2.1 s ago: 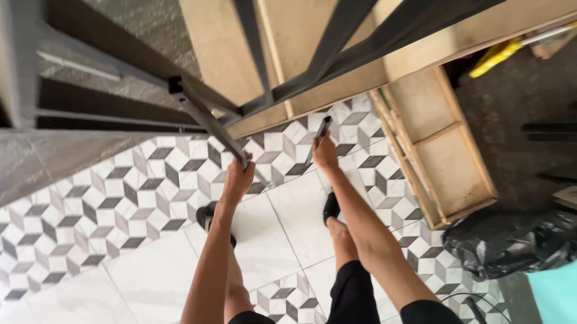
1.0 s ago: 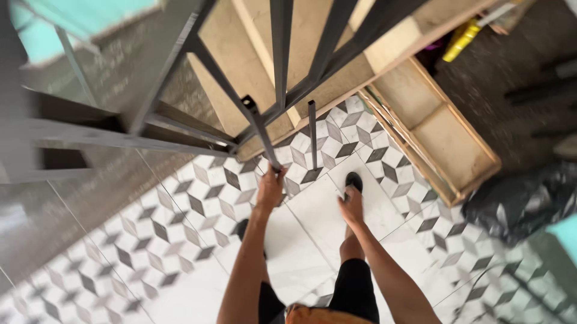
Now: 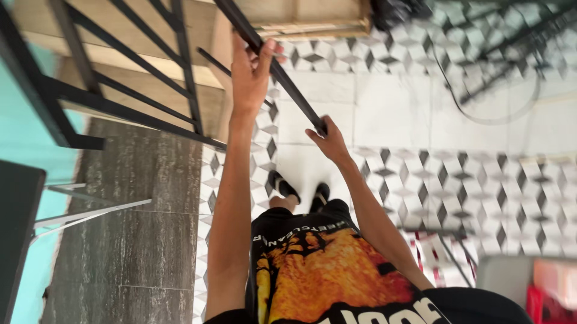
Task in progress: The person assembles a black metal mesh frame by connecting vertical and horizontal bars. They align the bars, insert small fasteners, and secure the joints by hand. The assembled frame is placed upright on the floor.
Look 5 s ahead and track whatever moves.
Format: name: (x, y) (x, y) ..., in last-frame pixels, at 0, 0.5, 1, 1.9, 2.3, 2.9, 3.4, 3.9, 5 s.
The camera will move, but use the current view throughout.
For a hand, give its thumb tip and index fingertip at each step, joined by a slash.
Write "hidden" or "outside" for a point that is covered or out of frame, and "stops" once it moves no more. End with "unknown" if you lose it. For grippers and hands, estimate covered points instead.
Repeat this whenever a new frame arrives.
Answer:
long black metal bar: (273, 66) (338, 98) (383, 98) (473, 111) (540, 191) outside (551, 292) (555, 272) (452, 156)
black framed mesh panel: hidden outside outside outside outside outside outside outside (576, 233)
left hand: (272, 39)/(262, 30) (332, 42)/(321, 44) (392, 34)/(379, 18) (478, 229)/(480, 210) (524, 307)/(527, 289) outside outside outside (420, 246)/(416, 236)
right hand: (309, 132)/(319, 129) (383, 201)/(390, 189) (395, 224)/(396, 228) (435, 247)/(446, 243) (447, 305)/(463, 305) outside outside outside outside/(568, 295)

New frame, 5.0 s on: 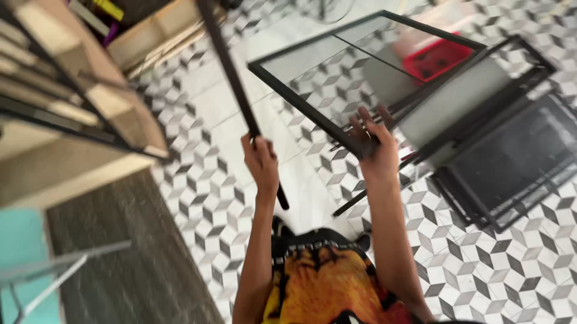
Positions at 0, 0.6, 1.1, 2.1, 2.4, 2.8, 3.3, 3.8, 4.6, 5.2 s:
long black metal bar: (230, 72) (153, 72) (161, 34) outside outside outside outside outside outside outside
black framed mesh panel: (365, 72) (193, 104) (192, 72) (242, 32) (275, 28) (300, 33) (307, 36) (305, 32) (271, 16) (176, 10)
small silver hex key: hidden hidden hidden hidden hidden (383, 84) hidden hidden hidden (243, 77)
left hand: (261, 137)/(263, 134) (155, 128)/(167, 117) (175, 77)/(174, 77) (244, 39)/(240, 32) (271, 36)/(269, 30) (292, 40)/(290, 34) (302, 44)/(299, 38) (301, 44)/(298, 39) (274, 27)/(272, 22) (203, 6)/(198, 1)
right hand: (373, 130)/(380, 110) (205, 106)/(206, 108) (207, 83)/(207, 84) (269, 66)/(264, 79) (363, 83)/(364, 84) (380, 88)/(385, 87) (378, 93)/(382, 94) (381, 89)/(385, 95) (365, 73)/(360, 75) (248, 71)/(246, 71)

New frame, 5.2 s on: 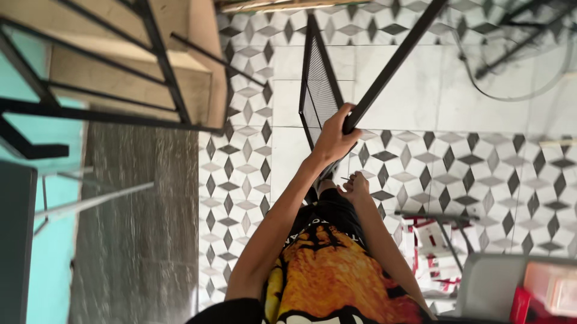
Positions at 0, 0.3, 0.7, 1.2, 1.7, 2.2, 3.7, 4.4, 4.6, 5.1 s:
long black metal bar: (386, 74) (348, 46) (346, 26) (336, 76) (315, 104) (308, 114) (321, 125) (315, 122) stops
black framed mesh panel: (320, 95) (289, 75) (307, 88) (326, 93) (322, 97) (302, 117) (312, 119) (309, 114) stops
left hand: (360, 132)/(358, 115) (327, 108)/(323, 93) (311, 94)/(311, 86) (310, 105)/(312, 97) (307, 116)/(308, 110) (301, 127)/(302, 121) (305, 125)/(306, 107) stops
right hand: (356, 172)/(354, 177) (335, 158)/(333, 165) (343, 136)/(336, 136) (357, 136)/(352, 133) (350, 126)/(344, 130) (337, 123)/(331, 126) (329, 121)/(325, 129) (319, 120)/(313, 121) (321, 120)/(317, 123) (317, 120)/(313, 127)

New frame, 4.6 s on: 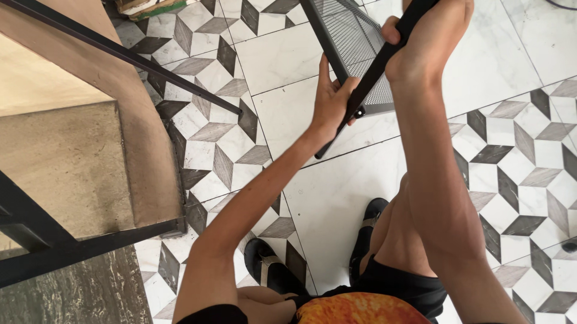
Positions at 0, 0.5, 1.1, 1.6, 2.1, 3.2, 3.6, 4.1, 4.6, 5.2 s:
long black metal bar: (401, 32) (397, 39) (404, 61) (429, 77) (459, 45) (454, 45) (445, 41) (444, 42) (446, 46) (476, 48)
black framed mesh panel: (353, 47) (354, 47) (350, 56) (354, 54) (363, 45) (378, 40) (381, 33) (382, 31) (381, 33) (376, 29)
small black screw: hidden hidden hidden hidden hidden hidden (544, 48) (501, 65) (464, 63) (454, 68)
small silver hex key: hidden hidden hidden hidden hidden hidden (519, 22) (475, 46) hidden hidden
left hand: (356, 80)/(325, 48) (353, 78)/(325, 47) (355, 81)/(329, 57) (365, 90)/(343, 69) (384, 80)/(358, 60) (390, 73)/(370, 60) (398, 62)/(376, 48) (402, 58)/(379, 47) (417, 53)/(385, 44) (429, 58)/(388, 47)
right hand: outside/(431, 4) outside/(418, 23) (450, 15)/(429, 44) (502, 20)/(469, 60) outside/(510, 12) outside/(526, 12) (546, 27)/(535, 35) (516, 48)/(502, 67) (445, 57)/(451, 67) (441, 67)/(444, 80)

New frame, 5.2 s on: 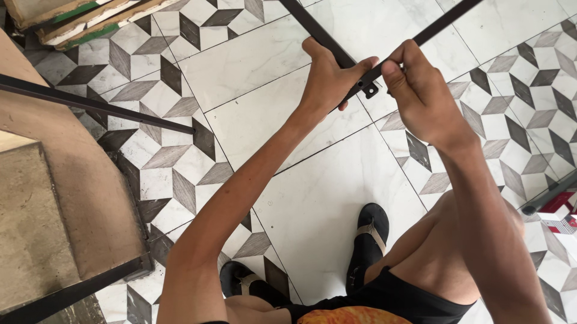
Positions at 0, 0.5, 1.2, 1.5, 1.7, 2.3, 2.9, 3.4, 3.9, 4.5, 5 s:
long black metal bar: (417, 41) (403, 43) (404, 43) (414, 38) (413, 31) (391, 32) (388, 24) (396, 18) (402, 12) (408, 5) (412, 1)
black framed mesh panel: (316, 31) (325, 33) (325, 30) (320, 24) (319, 17) (317, 22) (310, 11) (312, 3) outside outside outside
small black screw: (399, 66) (367, 65) (369, 61) (371, 59) (371, 57) (365, 64) (356, 58) (360, 52) (364, 45) (368, 37) (366, 42)
left hand: (374, 57)/(332, 49) (375, 60)/(336, 50) (380, 52)/(340, 48) (382, 51)/(346, 49) (380, 51)/(347, 47) (369, 42)/(335, 41) (362, 29)/(328, 35) (359, 21)/(330, 23) (382, 23)/(340, 18) (370, 22)/(343, 24) (369, 27)/(353, 41)
right hand: (387, 66)/(392, 79) (362, 72)/(362, 62) (375, 56)/(367, 52) (373, 58)/(371, 51) (372, 62)/(370, 50) (433, 12)/(430, 25) (370, 18)/(373, 37) (379, 9)/(383, 32) outside/(396, 26) outside/(392, 26) (385, 3)/(391, 35)

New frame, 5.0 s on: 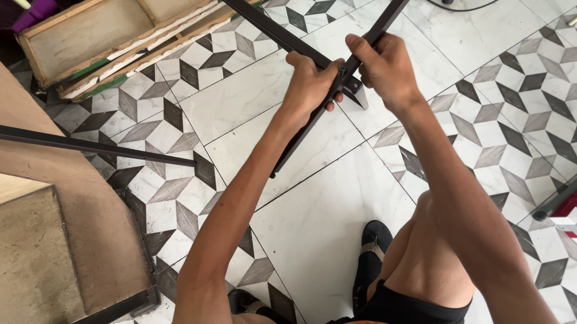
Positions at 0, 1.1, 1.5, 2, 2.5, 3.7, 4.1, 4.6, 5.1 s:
long black metal bar: (374, 34) (369, 41) (368, 41) (369, 40) (368, 40) (355, 42) (345, 45) (315, 43) (344, 37)
black framed mesh panel: (287, 39) (283, 41) (286, 42) (286, 39) (287, 39) (286, 41) (283, 44) (279, 38) (301, 51)
small black screw: (342, 72) (333, 77) hidden hidden hidden (327, 78) (315, 79) (295, 68) (319, 68)
small silver hex key: hidden (366, 47) (366, 42) (363, 42) (366, 45) hidden hidden (349, 65) hidden
left hand: (341, 59)/(330, 72) (339, 66)/(332, 76) (338, 64)/(329, 74) (337, 64)/(322, 69) (342, 61)/(327, 71) (332, 59)/(310, 65) (322, 62)/(307, 66) (293, 55)/(296, 59) (316, 55)/(315, 58)
right hand: (350, 39)/(361, 64) (339, 80)/(339, 71) (335, 76)/(343, 70) (338, 76)/(343, 68) (337, 78)/(345, 73) (379, 39)/(383, 72) (327, 111)/(352, 92) (329, 99)/(347, 95) (334, 75)/(338, 55)

